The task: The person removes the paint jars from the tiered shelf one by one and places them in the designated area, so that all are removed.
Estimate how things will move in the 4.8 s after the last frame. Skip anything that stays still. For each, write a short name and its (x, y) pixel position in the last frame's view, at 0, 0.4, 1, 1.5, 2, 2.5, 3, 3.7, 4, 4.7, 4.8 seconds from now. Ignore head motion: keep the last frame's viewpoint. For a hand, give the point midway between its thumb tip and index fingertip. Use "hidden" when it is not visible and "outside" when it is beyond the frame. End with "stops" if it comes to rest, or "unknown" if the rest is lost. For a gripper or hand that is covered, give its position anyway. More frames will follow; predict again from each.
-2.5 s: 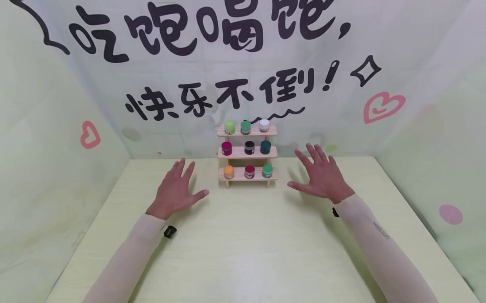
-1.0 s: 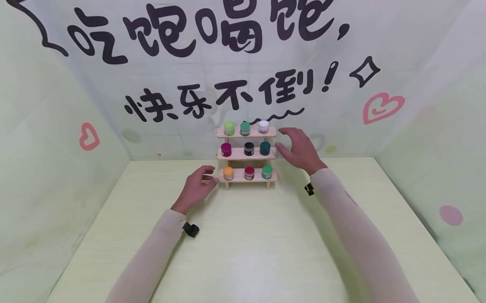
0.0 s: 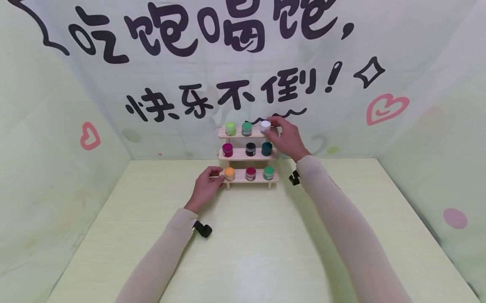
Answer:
white paint jar: (265, 126) (267, 127) (278, 131) (288, 137) (295, 147) (297, 155) (298, 160) (299, 166) stops
right hand: (268, 125) (268, 125) (278, 129) (288, 135) (295, 145) (298, 154) (299, 160) (300, 164) (300, 164) (303, 159) (303, 158)

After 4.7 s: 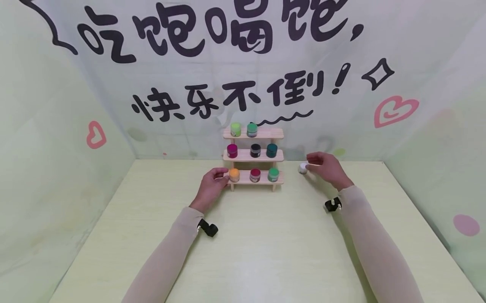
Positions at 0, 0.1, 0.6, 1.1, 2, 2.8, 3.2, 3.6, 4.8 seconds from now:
green paint jar: (252, 130) (252, 130) (252, 130) (252, 130) (252, 130) (252, 130) (252, 130) (252, 130) (272, 140)
right hand: (308, 161) (308, 161) (306, 154) (306, 166) (310, 153) (283, 130) (266, 128) (253, 128) (272, 137)

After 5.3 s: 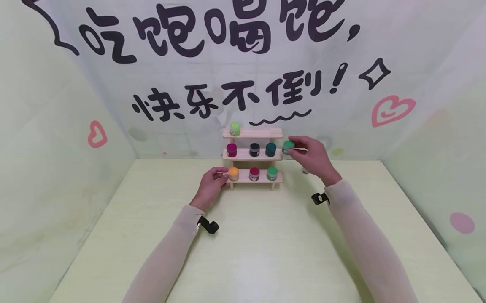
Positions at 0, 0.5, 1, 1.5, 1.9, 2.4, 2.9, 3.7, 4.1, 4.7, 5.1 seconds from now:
green paint jar: (289, 147) (305, 152) (319, 158) (325, 165) stops
right hand: (290, 144) (308, 150) (321, 156) (327, 164) (327, 166) (327, 165) (326, 156) (307, 141) (296, 134) (270, 127) (251, 127)

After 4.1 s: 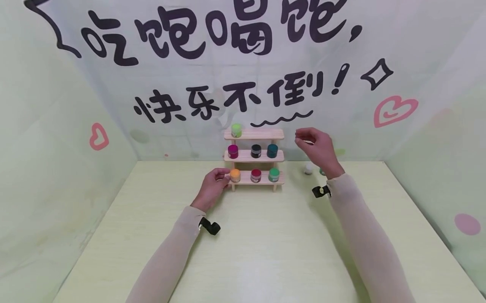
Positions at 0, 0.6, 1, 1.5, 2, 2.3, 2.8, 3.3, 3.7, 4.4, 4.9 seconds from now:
lime green paint jar: (236, 130) (236, 130) (236, 130) (236, 130) (238, 131) (241, 133) (253, 138) (273, 146) (286, 150) (312, 160) (331, 162)
right hand: (298, 135) (271, 129) (253, 128) (241, 126) (237, 127) (240, 130) (252, 135) (274, 143) (288, 148) (315, 159) (335, 161)

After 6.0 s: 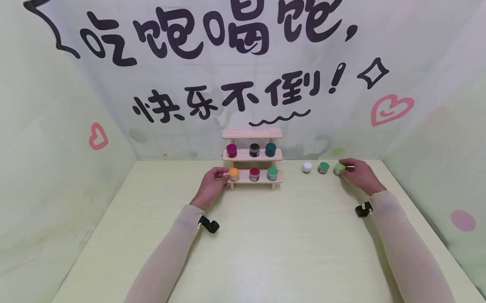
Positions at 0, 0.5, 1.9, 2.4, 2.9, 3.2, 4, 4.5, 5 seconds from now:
dark teal paint jar: (270, 150) (270, 150) (270, 150) (270, 150) (270, 150) (271, 150) (272, 151) (275, 155) (287, 160)
right hand: (343, 166) (342, 167) (326, 151) (305, 150) (285, 148) (275, 147) (272, 150) (276, 152) (288, 159)

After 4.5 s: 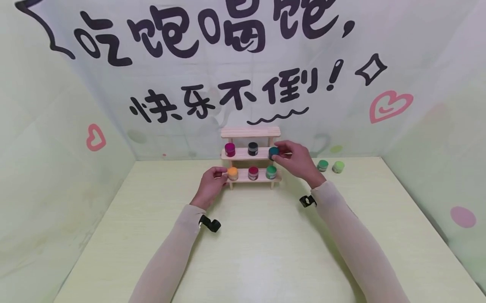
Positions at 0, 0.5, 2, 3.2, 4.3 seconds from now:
dark teal paint jar: (273, 153) (286, 158) (312, 175) (309, 179) (307, 180)
right hand: (275, 151) (286, 157) (313, 173) (312, 176) (296, 161)

